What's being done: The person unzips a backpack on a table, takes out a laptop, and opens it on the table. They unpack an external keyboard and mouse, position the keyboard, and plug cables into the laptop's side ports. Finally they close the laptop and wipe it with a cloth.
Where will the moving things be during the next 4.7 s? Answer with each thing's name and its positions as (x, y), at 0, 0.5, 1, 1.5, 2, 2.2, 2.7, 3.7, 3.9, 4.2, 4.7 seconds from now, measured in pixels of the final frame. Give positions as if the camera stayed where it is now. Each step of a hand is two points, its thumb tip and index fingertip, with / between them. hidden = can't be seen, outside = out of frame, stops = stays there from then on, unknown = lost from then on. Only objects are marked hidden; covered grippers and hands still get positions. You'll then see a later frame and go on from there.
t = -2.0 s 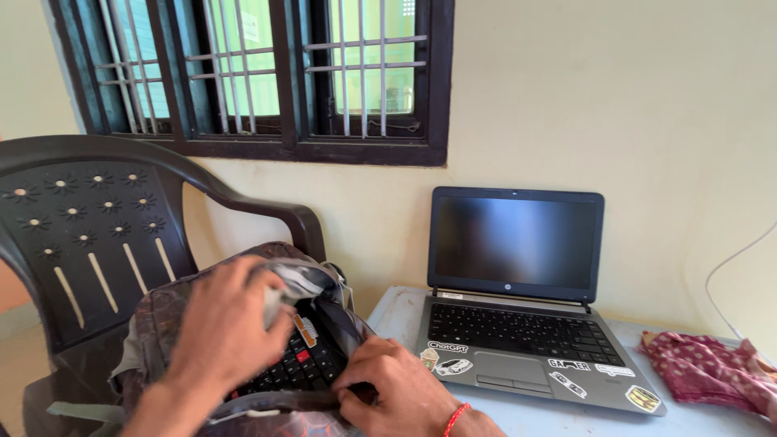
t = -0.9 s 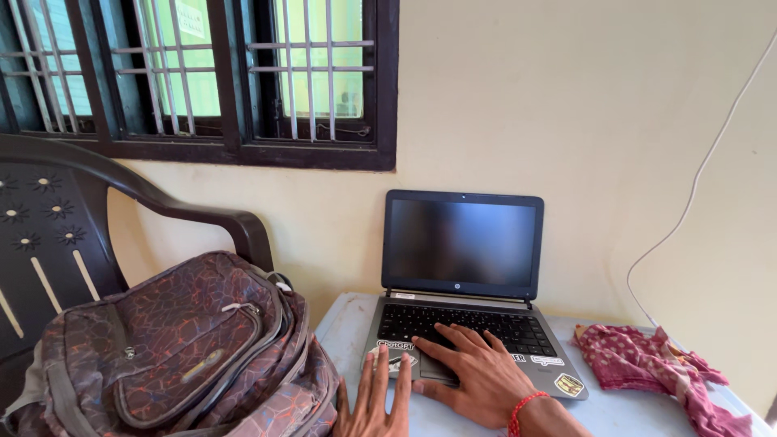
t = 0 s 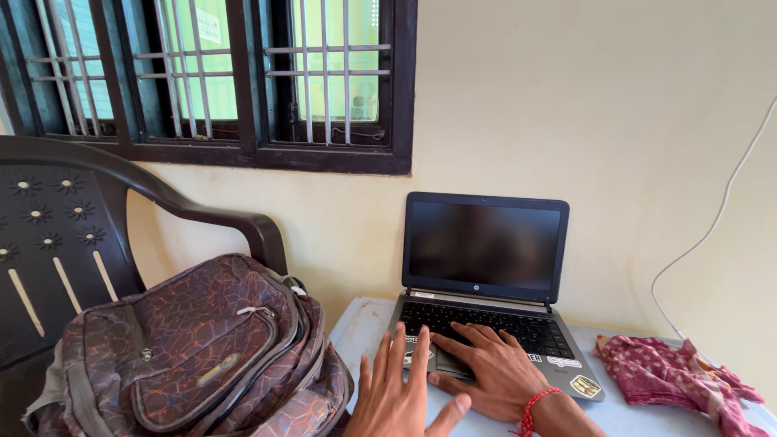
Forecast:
brown patterned backpack: (194, 354) (194, 354) (201, 375) (192, 380) (206, 373) (203, 369) (205, 363) (181, 357) stops
black keyboard with red keys: (247, 375) (247, 375) (247, 375) (247, 375) (249, 369) (274, 356) (350, 357) (570, 402) (565, 401) (557, 369) (533, 380)
black USB keyboard cable: hidden hidden hidden hidden hidden hidden hidden (501, 387) (501, 385) (498, 349) (488, 366)
left hand: (464, 400)/(417, 328) (386, 305)/(357, 267) (275, 390)/(266, 334) (183, 330)/(199, 311) (258, 428)/(213, 310) outside/(225, 311) (261, 432)/(219, 313) outside/(354, 355) (352, 419)/(356, 329) (411, 393)/(372, 334) (409, 397)/(414, 365)
right hand: (435, 380)/(436, 332) (428, 375)/(429, 325) (308, 415)/(299, 402) (283, 397)/(315, 376) (271, 378)/(292, 374) (299, 320)/(311, 325) (461, 302)/(450, 311) (725, 390)/(704, 376) (725, 389)/(703, 375) (710, 387)/(685, 374) (697, 384)/(670, 375)

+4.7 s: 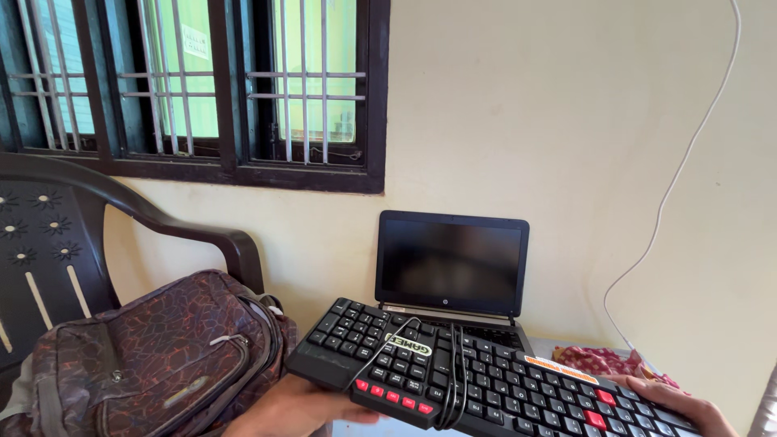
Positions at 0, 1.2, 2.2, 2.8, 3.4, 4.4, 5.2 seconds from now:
black keyboard with red keys: (492, 382) (502, 406) (480, 404) (474, 408) (479, 411) stops
black USB keyboard cable: (453, 370) (454, 391) (434, 396) (427, 407) (429, 408) (431, 400) (436, 407)
left hand: (371, 397)/(378, 368) (425, 366)/(399, 358) (392, 406)/(383, 410) (388, 406)/(381, 403) (379, 406)/(383, 395) (394, 416)/(415, 389) (387, 413)/(422, 387)
right hand: (645, 387)/(623, 379) (636, 370)/(614, 368) (530, 382)/(527, 380) (452, 393)/(405, 363) (451, 407)/(405, 342) (439, 394)/(437, 345) (460, 397)/(436, 351)

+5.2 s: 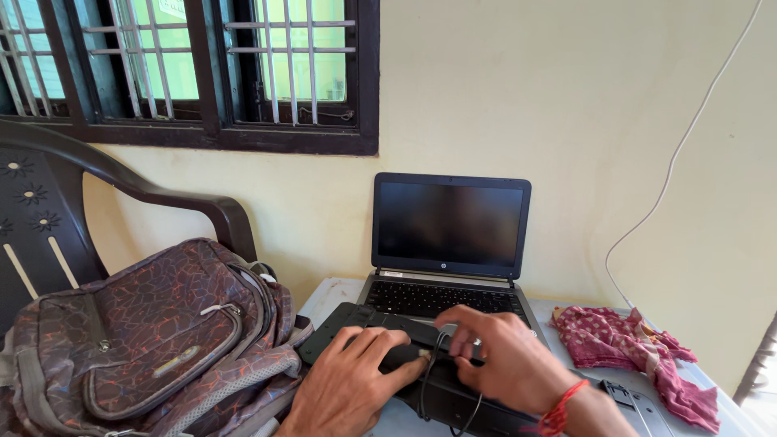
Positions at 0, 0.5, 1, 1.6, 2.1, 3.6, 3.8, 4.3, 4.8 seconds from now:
black keyboard with red keys: (480, 382) (485, 384) (515, 344) (483, 312) (532, 288) (543, 334) (538, 344) (533, 350) (525, 325)
black USB keyboard cable: (437, 376) (485, 381) (466, 370) (460, 339) (496, 302) (347, 281) (343, 291) (335, 314) (322, 328)
left hand: (386, 383)/(422, 356) (389, 368)/(405, 341) (404, 347)/(397, 309) (423, 320)/(415, 263) (453, 358)/(404, 348) (303, 283)/(318, 266) (297, 288)/(315, 266) (266, 279)/(306, 281) (204, 318)/(298, 273)
right hand: (463, 365)/(436, 320) (506, 334)/(474, 300) (499, 370)/(485, 346) (482, 291)/(502, 266) (541, 250)/(567, 256) (536, 290)/(562, 286) (533, 301)/(558, 295) (529, 303)/(542, 290) (527, 297)/(539, 265)

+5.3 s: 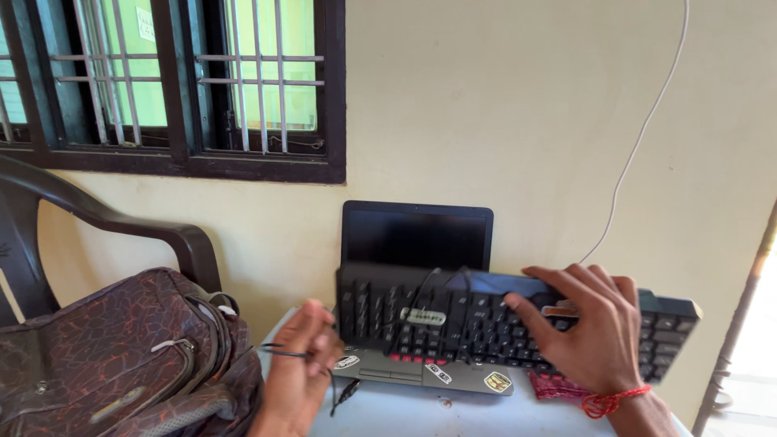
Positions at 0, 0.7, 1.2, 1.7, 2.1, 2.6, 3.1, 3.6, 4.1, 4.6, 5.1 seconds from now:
black keyboard with red keys: (510, 323) (483, 316) (480, 333) (505, 349) (521, 326) (494, 329) (489, 341) (538, 320) (532, 284) (505, 314) (475, 382)
black USB keyboard cable: (310, 358) (377, 371) (348, 395) (306, 379) (339, 390) (404, 401) (307, 374) (312, 370) (352, 376) (492, 282) (349, 341)
left hand: (310, 311)/(328, 313) (424, 354)/(413, 365) (353, 322)/(361, 318) (272, 300)/(295, 293) (374, 331)/(358, 344) (462, 418)/(465, 409) (324, 304)/(336, 298) (274, 295)/(314, 319) (387, 327)/(389, 343) (492, 403)/(492, 359) (382, 419)/(392, 397)
right hand: (510, 302)/(529, 275) (509, 285)/(527, 280) (513, 286)/(525, 290) (505, 302)/(528, 289) (529, 283)/(556, 278) (520, 287)/(541, 282) (525, 289)/(535, 296) (550, 272)/(580, 283) (585, 248)/(594, 271) (564, 310)/(525, 322) (630, 346)/(619, 352)

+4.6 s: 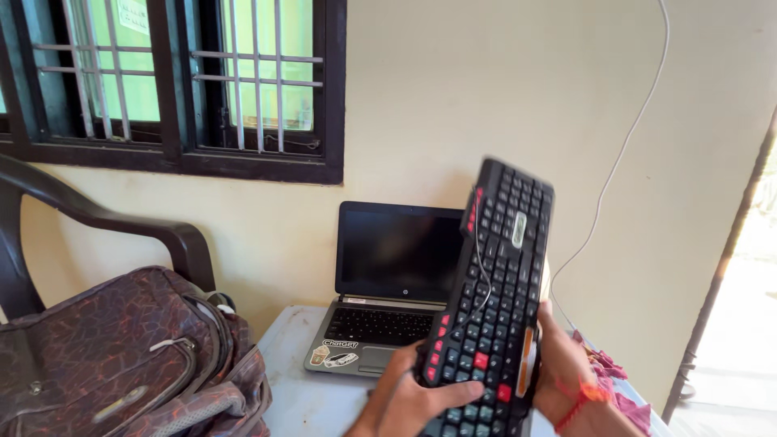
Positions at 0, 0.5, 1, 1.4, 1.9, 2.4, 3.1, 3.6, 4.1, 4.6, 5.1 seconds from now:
black keyboard with red keys: (492, 310) (463, 375) (455, 420) (447, 425) (448, 415) (439, 419) outside outside (439, 420) stops
black USB keyboard cable: (480, 279) (341, 337) (343, 360) (340, 355) (366, 324) (333, 343) (321, 342) (323, 350) (319, 345) (332, 337) (381, 348)
left hand: (479, 394)/(479, 353) (373, 411)/(382, 391) (356, 413)/(364, 390) (362, 327)/(356, 351) (358, 300)/(342, 304) (313, 374)/(299, 349) (292, 373)/(287, 357) (293, 382)/(292, 359) (312, 305)/(304, 300) (303, 323)/(297, 325) (436, 316)/(445, 282)
right hand: (545, 307)/(508, 319) (605, 341)/(595, 347) (607, 405)/outside (585, 412)/outside (571, 383)/(595, 401) outside/(446, 386) outside/(440, 383) outside/(440, 390) outside/(442, 398) (502, 343)/(487, 324) (485, 300)/(466, 305)

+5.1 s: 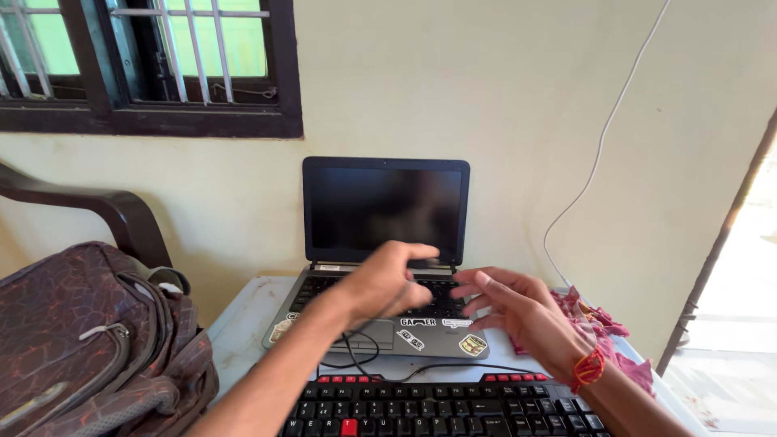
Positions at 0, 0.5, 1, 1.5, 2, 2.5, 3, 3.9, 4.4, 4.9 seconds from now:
grey HP laptop with stickers: (384, 261) (384, 261) (384, 261) (383, 262) (391, 234) (394, 225) stops
black USB keyboard cable: (358, 340) (391, 338) (297, 341) (298, 337) (290, 345) (279, 345) (280, 338) (312, 347) (307, 353) (305, 349)
left hand: (422, 300)/(433, 256) (425, 320)/(441, 250) (277, 291)/(271, 292) (291, 308)/(287, 309) (299, 278)/(317, 268) (308, 286)/(330, 253) (310, 278)/(335, 252) (296, 292)/(303, 253) (338, 284)/(338, 260) (331, 296)/(340, 278)
right hand: (481, 277)/(458, 282) (468, 293)/(456, 289) (437, 368)/(447, 314) (457, 364)/(445, 310) (464, 323)/(457, 286) (461, 322)/(463, 292) (372, 289)/(378, 246) (395, 289)/(394, 252) (393, 295)/(390, 253) (392, 294)/(387, 255)

